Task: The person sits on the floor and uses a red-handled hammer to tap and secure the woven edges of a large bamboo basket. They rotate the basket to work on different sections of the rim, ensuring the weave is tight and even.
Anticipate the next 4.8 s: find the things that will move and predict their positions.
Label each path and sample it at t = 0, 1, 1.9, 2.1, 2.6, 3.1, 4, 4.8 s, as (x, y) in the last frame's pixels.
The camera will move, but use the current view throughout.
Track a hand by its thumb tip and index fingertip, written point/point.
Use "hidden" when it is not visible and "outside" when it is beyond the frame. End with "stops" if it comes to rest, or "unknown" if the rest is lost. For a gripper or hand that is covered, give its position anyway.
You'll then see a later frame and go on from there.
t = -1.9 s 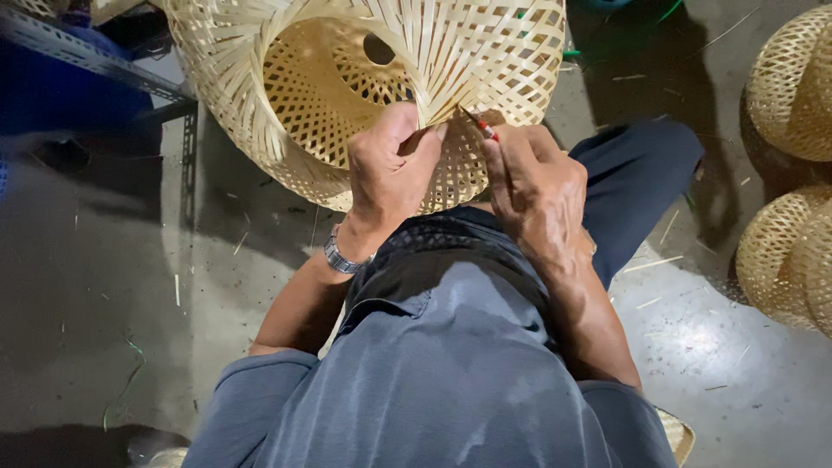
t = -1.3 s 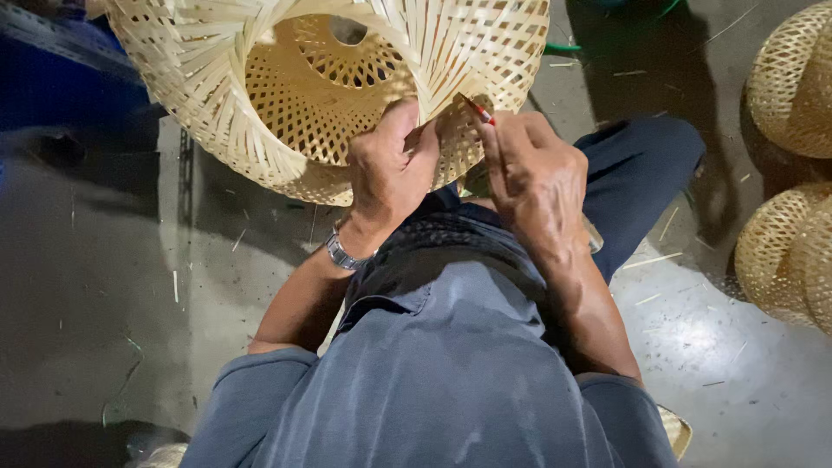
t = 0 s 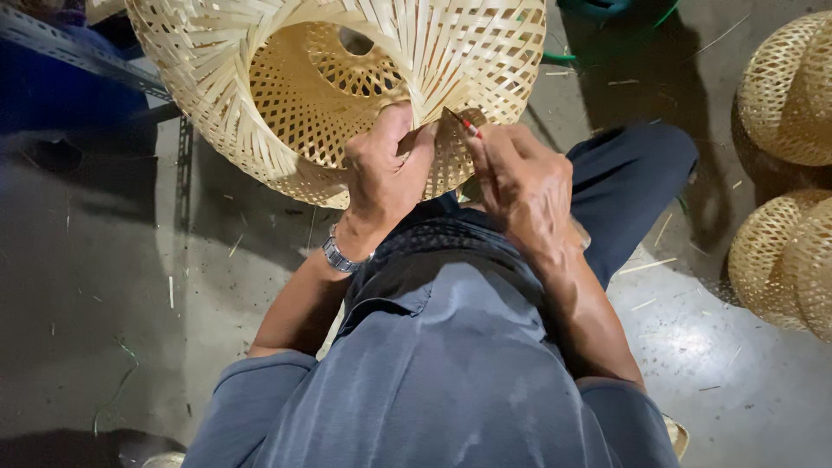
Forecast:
large woven bamboo basket: (338, 88) (357, 91) (357, 75) (352, 66) (320, 76) (317, 82) (340, 90) (338, 93)
red-handled knife tool: (478, 135) (526, 148) (537, 149) (542, 145) (494, 120) (535, 194) (518, 159) (535, 165)
left hand: (430, 125)/(425, 106) (396, 88)/(392, 124) (405, 43)/(403, 17) (415, 40)/(411, 14) (436, 55)/(419, 17) (428, 51)/(417, 39) (407, 50)/(400, 49) (409, 56)/(400, 62)
right hand: (472, 142)/(481, 139) (480, 141)/(504, 95) (538, 115)/(518, 111) (539, 118)/(533, 103) (486, 120)/(493, 115) (472, 149)/(474, 146) (475, 131)/(468, 99) (477, 138)/(465, 101)

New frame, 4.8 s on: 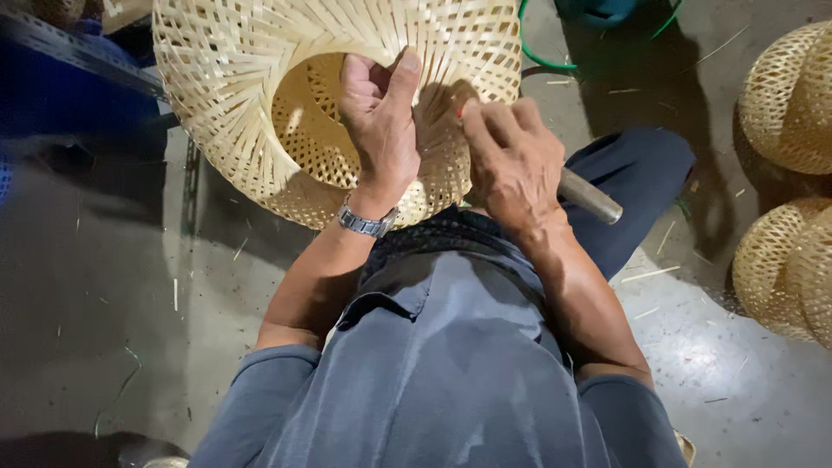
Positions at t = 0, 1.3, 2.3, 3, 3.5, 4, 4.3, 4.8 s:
large woven bamboo basket: (338, 97) (352, 62) (373, 53) (379, 76) (396, 85) (411, 71) (395, 70) (406, 59)
red-handled knife tool: (533, 166) (571, 163) (549, 153) (530, 117) (526, 115) (558, 122) (534, 132) (524, 132)
left hand: (407, 60)/(399, 66) (423, 43)/(419, 22) outside/(429, 4) (419, 52)/outside (414, 55)/(406, 50) (418, 52)/(424, 20) (414, 2)/outside outside
right hand: (475, 140)/(463, 104) (598, 119)/(580, 123) (540, 125)/(527, 131) (505, 122)/(502, 81) (510, 127)/(503, 86) (527, 111)/(541, 64) (500, 121)/(505, 114) (502, 117)/(497, 103)

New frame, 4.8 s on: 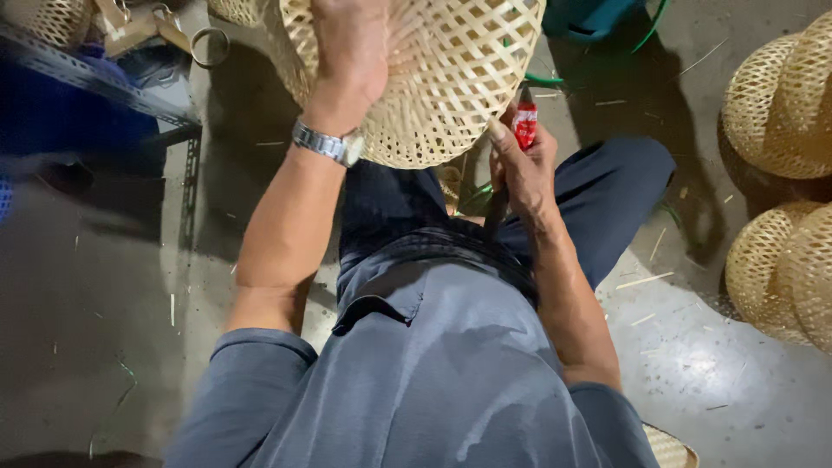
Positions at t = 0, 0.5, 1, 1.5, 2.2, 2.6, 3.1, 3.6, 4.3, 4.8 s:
large woven bamboo basket: (403, 68) (360, 61) (359, 63) (356, 70) (337, 79) (347, 87) (336, 74) (392, 53) (370, 65) (382, 81)
red-handled knife tool: (520, 137) (518, 162) (478, 125) (488, 154) (497, 121) (495, 131) (556, 133) (549, 143) (533, 140) (526, 131)
left hand: outside outside/(416, 10) outside (419, 15)/(415, 36) (457, 71)/(453, 53) (457, 78)/(454, 53) (448, 74)/(439, 41) (387, 9)/(392, 34) outside (405, 2)/(386, 33)
right hand: (498, 123)/(493, 109) (532, 113)/(510, 105) (473, 124)/(480, 115) (492, 130)/(491, 148) (472, 121)/(516, 50) (471, 111)/(497, 57) (557, 83)/(582, 44) (552, 99)/(534, 98) (492, 125)/(513, 101) (477, 117)/(511, 89)

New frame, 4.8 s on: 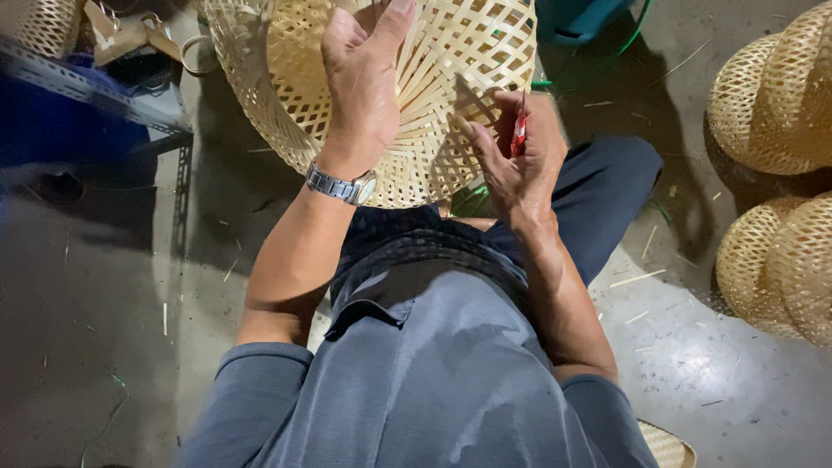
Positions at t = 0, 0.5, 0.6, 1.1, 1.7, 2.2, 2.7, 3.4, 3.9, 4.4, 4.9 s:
large woven bamboo basket: (374, 88) (374, 91) (375, 91) (381, 96) (374, 99) (378, 98) (375, 98) (388, 67) (406, 69) (411, 70) (393, 69)
red-handled knife tool: (519, 137) (516, 139) (515, 141) (515, 132) (498, 140) (504, 146) (504, 147) (561, 142) (534, 164) (525, 152) (522, 158)
left hand: (395, 10)/(377, 41) (387, 18)/(370, 50) (390, 17)/(374, 47) (404, 29)/(387, 50) (414, 33)/(414, 42) (420, 38)/(414, 47) (419, 41)/(403, 64) (424, 34)/(429, 3) outside outside outside
right hand: (470, 123)/(503, 95) (468, 126)/(497, 104) (468, 128)/(495, 108) (492, 118)/(501, 110) (490, 131)/(496, 106) (469, 129)/(484, 106) (468, 129)/(482, 112) (538, 111)/(548, 88) (550, 124)/(532, 85) (521, 117)/(540, 51) (510, 113)/(519, 71)

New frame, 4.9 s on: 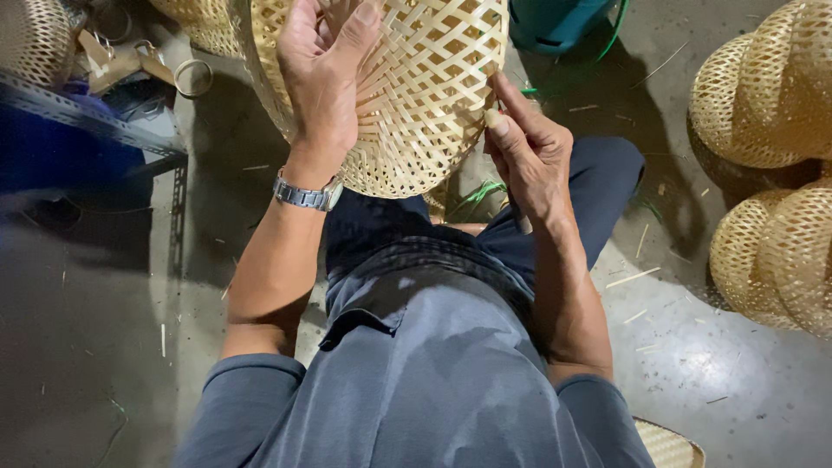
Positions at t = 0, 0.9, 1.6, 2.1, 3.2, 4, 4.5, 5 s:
large woven bamboo basket: (374, 85) (372, 68) (362, 70) (342, 76) (358, 102) (362, 102) (364, 97) (413, 88)
red-handled knife tool: (507, 162) (534, 144) (492, 159) hidden (498, 143) (502, 144) (538, 141) (524, 151)
left hand: (366, 12)/(357, 5) (405, 58)/(383, 17) (376, 25)/(370, 13) (396, 51)/(386, 28) (403, 75)/(392, 66) (416, 80)/(399, 72) (406, 71)/(401, 45) (402, 58)/(394, 51)
right hand: (492, 120)/(499, 78) (525, 105)/(515, 94) (470, 147)/(468, 117) (518, 108)/(523, 74) (482, 139)/(492, 108) (477, 132)/(501, 110) (504, 112)/(517, 105) (504, 144)/(503, 112)

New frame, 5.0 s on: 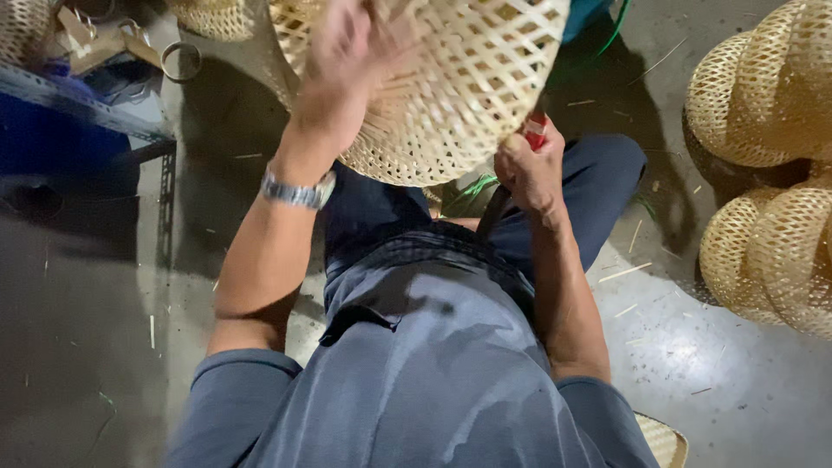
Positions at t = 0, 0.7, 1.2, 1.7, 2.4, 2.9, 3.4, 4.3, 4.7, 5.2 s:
large woven bamboo basket: (416, 78) (382, 55) (389, 73) (387, 88) (390, 85) (416, 66) (382, 48) (364, 73) stops
red-handled knife tool: (528, 146) (544, 130) (530, 139) (508, 139) (500, 139) (570, 132) (504, 177) (520, 126) (516, 129) (512, 128)
left hand: (405, 46)/(397, 38) (414, 17)/outside outside/(400, 7) unknown
right hand: (508, 137)/(507, 105) (520, 106)/(514, 78) (498, 119)/(511, 89) (486, 133)/(489, 99) (478, 141)/(485, 108) (534, 111)/(538, 98) (506, 140)/(492, 141) (468, 114)/(492, 74) (463, 119)/(489, 80) (458, 124)/(475, 94)

